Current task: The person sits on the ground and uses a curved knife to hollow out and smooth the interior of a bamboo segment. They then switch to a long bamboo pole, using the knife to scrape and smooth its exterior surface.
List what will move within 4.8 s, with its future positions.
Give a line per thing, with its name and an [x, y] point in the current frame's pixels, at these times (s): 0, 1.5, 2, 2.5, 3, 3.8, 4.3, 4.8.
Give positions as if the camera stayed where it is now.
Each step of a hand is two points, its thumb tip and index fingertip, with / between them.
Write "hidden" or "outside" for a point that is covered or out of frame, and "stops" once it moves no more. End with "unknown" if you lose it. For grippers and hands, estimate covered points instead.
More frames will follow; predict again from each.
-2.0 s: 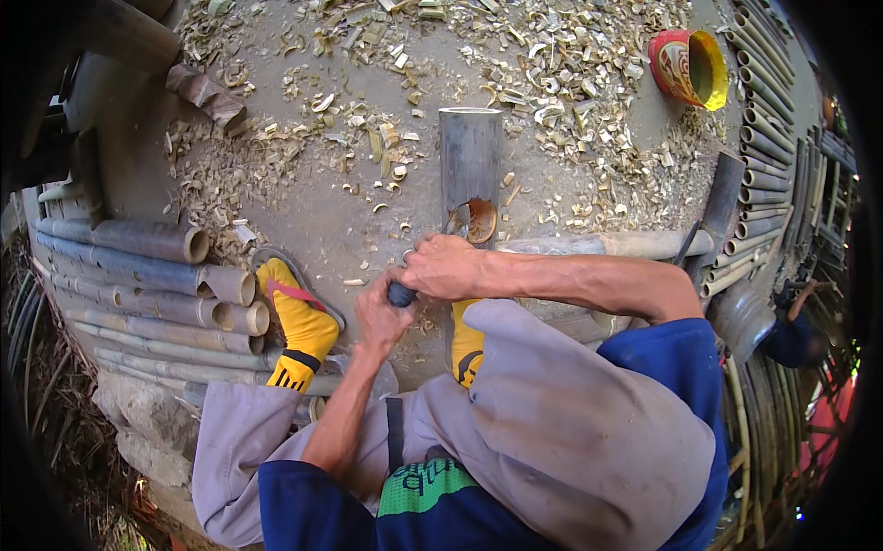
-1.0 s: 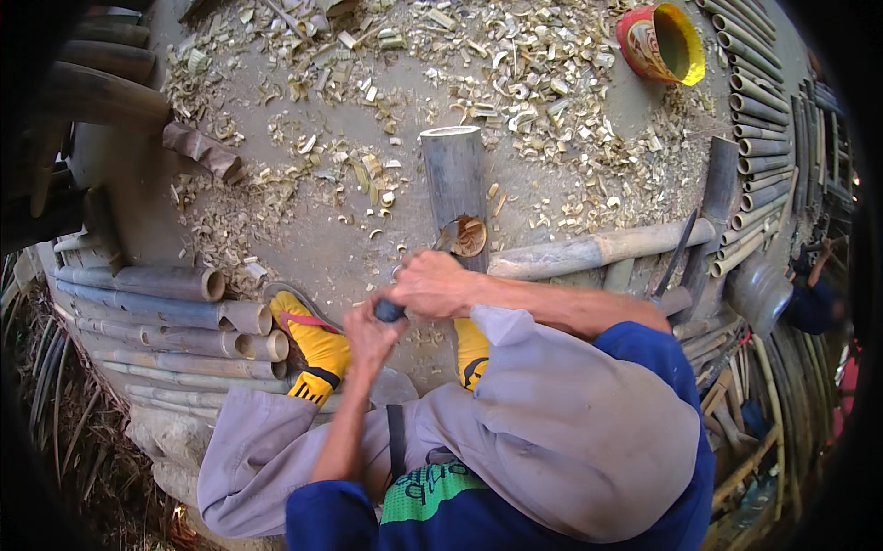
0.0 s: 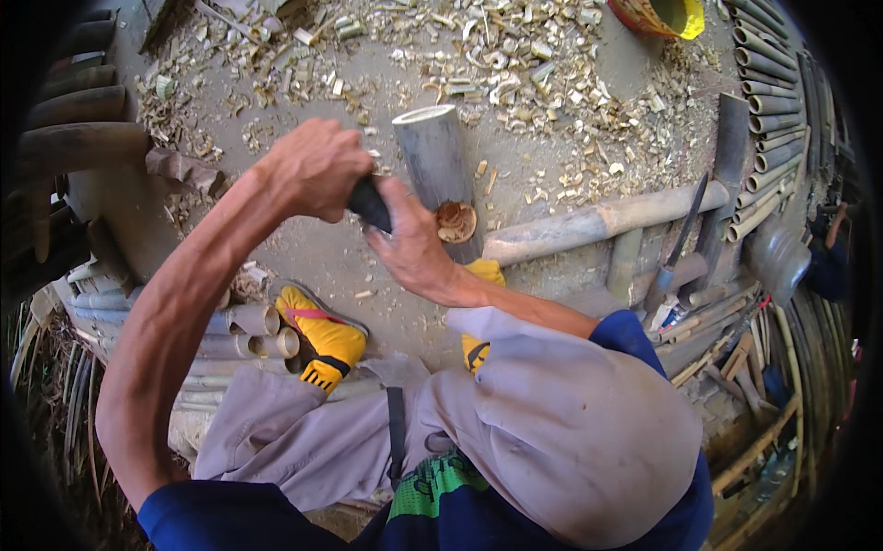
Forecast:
curved knife with black handle: [386, 214] [458, 307] [383, 239] [394, 210] [456, 300] [428, 187] [381, 254] [432, 182]
left hand: [328, 198]/[335, 187] [469, 328]/[457, 315] [341, 253]/[336, 235] [343, 214]/[344, 195] [467, 329]/[456, 320] [372, 172]/[377, 160] [352, 291]/[343, 266] [378, 159]/[383, 148]
right hand: [376, 229]/[374, 185] [464, 312]/[459, 309] [391, 248]/[361, 217] [392, 227]/[387, 188] [460, 306]/[452, 305] [411, 201]/[418, 165] [382, 268]/[358, 254] [421, 197]/[429, 151]

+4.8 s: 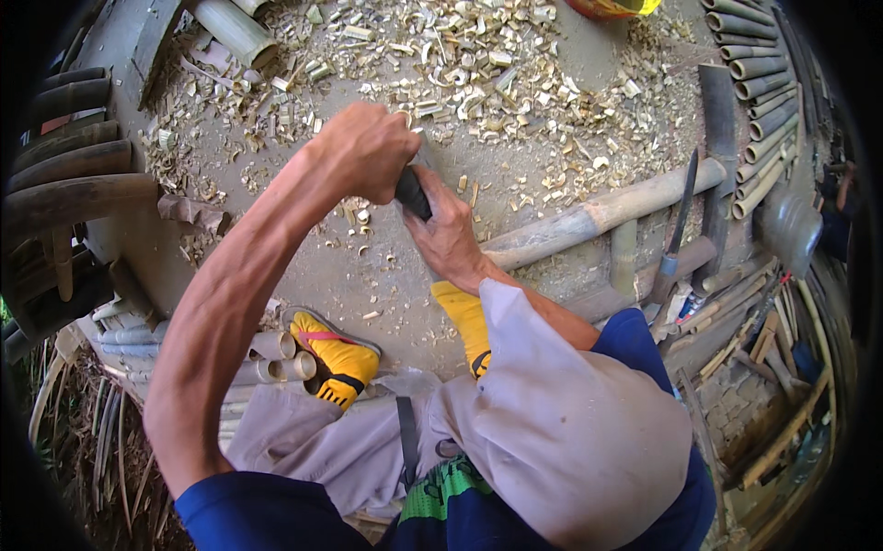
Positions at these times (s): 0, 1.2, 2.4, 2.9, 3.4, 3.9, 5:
curved knife with black handle: [415, 200] [375, 256] [495, 250] [486, 254] [500, 247] [403, 321] [679, 211]
left hand: [363, 183]/[367, 173] [342, 260]/[344, 238] [492, 239]/[516, 228] [487, 239]/[512, 238] [489, 239]/[511, 239] [405, 317]/[386, 267] [265, 319]/[252, 342]
right hand: [407, 215]/[408, 172] [387, 253]/[370, 232] [556, 249]/[499, 231] [541, 268]/[498, 235] [536, 255]/[492, 240] [431, 312]/[420, 275] [552, 182]/[573, 162]

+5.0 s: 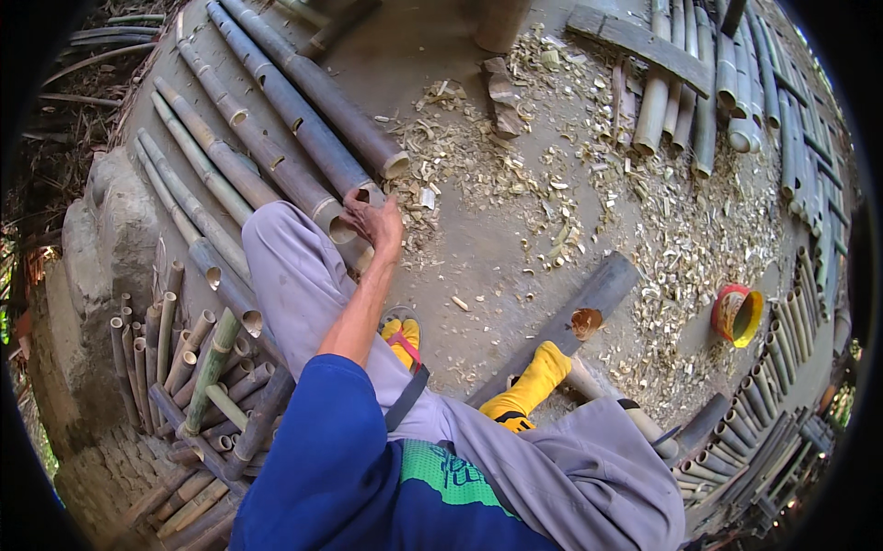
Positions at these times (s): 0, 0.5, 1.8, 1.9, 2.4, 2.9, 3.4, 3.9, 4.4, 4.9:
long tan bamboo pole: [228, 163] [228, 163] [249, 174] [264, 164] [374, 206] [385, 251] [380, 259] [346, 176] [686, 217] [741, 521]
left hand: [391, 196]/[352, 189] [350, 217]/[312, 222] [314, 223]/[321, 229] [327, 214]/[342, 211] [476, 286]/[490, 278] [399, 251]/[416, 238] [387, 238]/[395, 236] [341, 175]/[403, 108] unknown
right hand: [603, 366]/[621, 369] [602, 361]/[619, 361] [597, 354]/[611, 345] [590, 330]/[602, 316] [518, 329]/[542, 276] [581, 402]/[594, 349] [590, 389]/[598, 368] [562, 362]/[595, 327] [578, 336]/[609, 305] [696, 385]/[729, 352]

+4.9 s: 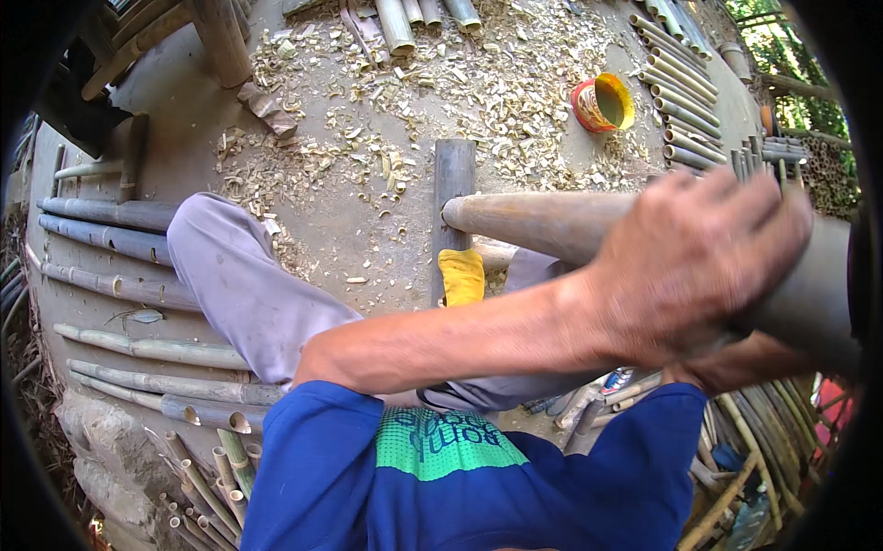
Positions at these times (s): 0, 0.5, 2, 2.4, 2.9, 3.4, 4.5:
long tan bamboo pole: [690, 248] [632, 297] [673, 231] [763, 226] outside [502, 147] [737, 202]
left hand: [765, 320]/[786, 212] [576, 296]/[611, 235] [561, 274]/[598, 208] [551, 256]/[572, 178] [527, 241]/[545, 175] [531, 254]/[541, 170] [531, 244]/[558, 138]
right hand: [576, 180]/[580, 130] [460, 157]/[458, 108] [425, 85]/[414, 12] [823, 205]/[823, 125] [681, 132]/[679, 111] [541, 247]/[544, 237] [822, 288]/[816, 217]

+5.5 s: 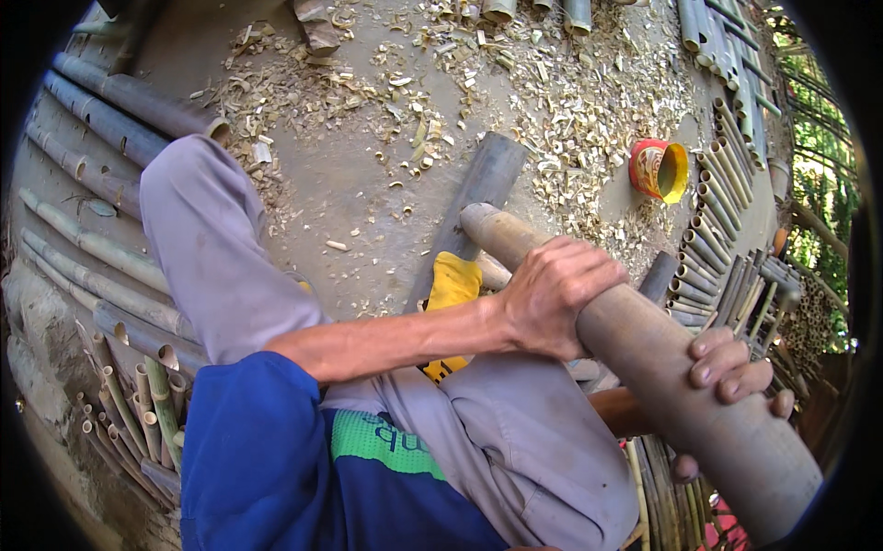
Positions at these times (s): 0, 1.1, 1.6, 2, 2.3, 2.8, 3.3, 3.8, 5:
curved knife with black handle: [543, 299] [543, 299] [543, 299] [543, 299] [543, 299] [527, 294] [497, 420] [499, 394] hidden
long tan bamboo pole: [648, 351] [306, 11] [294, 167] [313, 138] [326, 133] [335, 132] [350, 141] [345, 139] [308, 126]
long machete with blue-banded handle: [592, 338] [592, 338] [592, 338] [592, 338] [592, 338] [592, 338] [592, 338] [592, 338] [538, 264]
left hand: [595, 331]/[623, 282] outside [268, 130]/[271, 130] [293, 123]/[265, 117] [391, 184]/[424, 156] [388, 180]/[423, 150] [382, 170]/[413, 139] [384, 173]/[416, 143] [398, 186]/[429, 162]
right hand: [677, 481]/[798, 386] [483, 264]/[524, 230] [489, 279]/[500, 254] [486, 254]/[501, 219] [523, 278]/[559, 265] [506, 306]/[528, 306] [483, 410]/[488, 421] [481, 391]/[490, 398] [539, 331]/[556, 321]

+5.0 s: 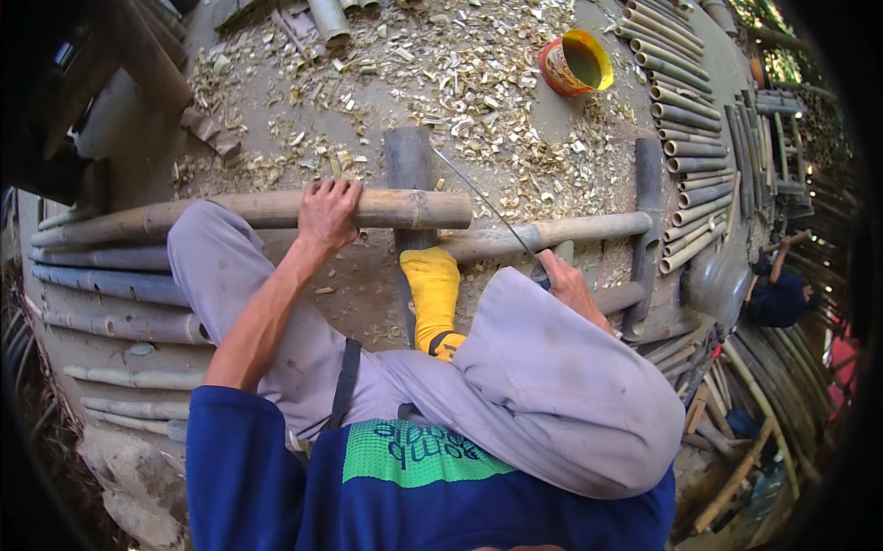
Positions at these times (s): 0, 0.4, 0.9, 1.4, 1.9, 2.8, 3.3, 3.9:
long machete with blue-banded handle: [499, 218] [491, 197] [527, 210] [517, 221] [501, 192] [497, 225] [495, 212] [496, 217]
left hand: [344, 218]/[355, 186] [345, 223]/[356, 191] [349, 216]/[360, 188] [349, 211]/[358, 188] [352, 199]/[359, 185] [355, 210]/[361, 189] [356, 225]/[360, 195] [353, 216]/[361, 191]
right hand: [530, 280]/[541, 262] [515, 267]/[528, 243] [525, 270]/[532, 243] [525, 279]/[537, 256] [517, 266]/[530, 239] [518, 279]/[527, 259] [517, 275]/[527, 253] [520, 270]/[529, 251]

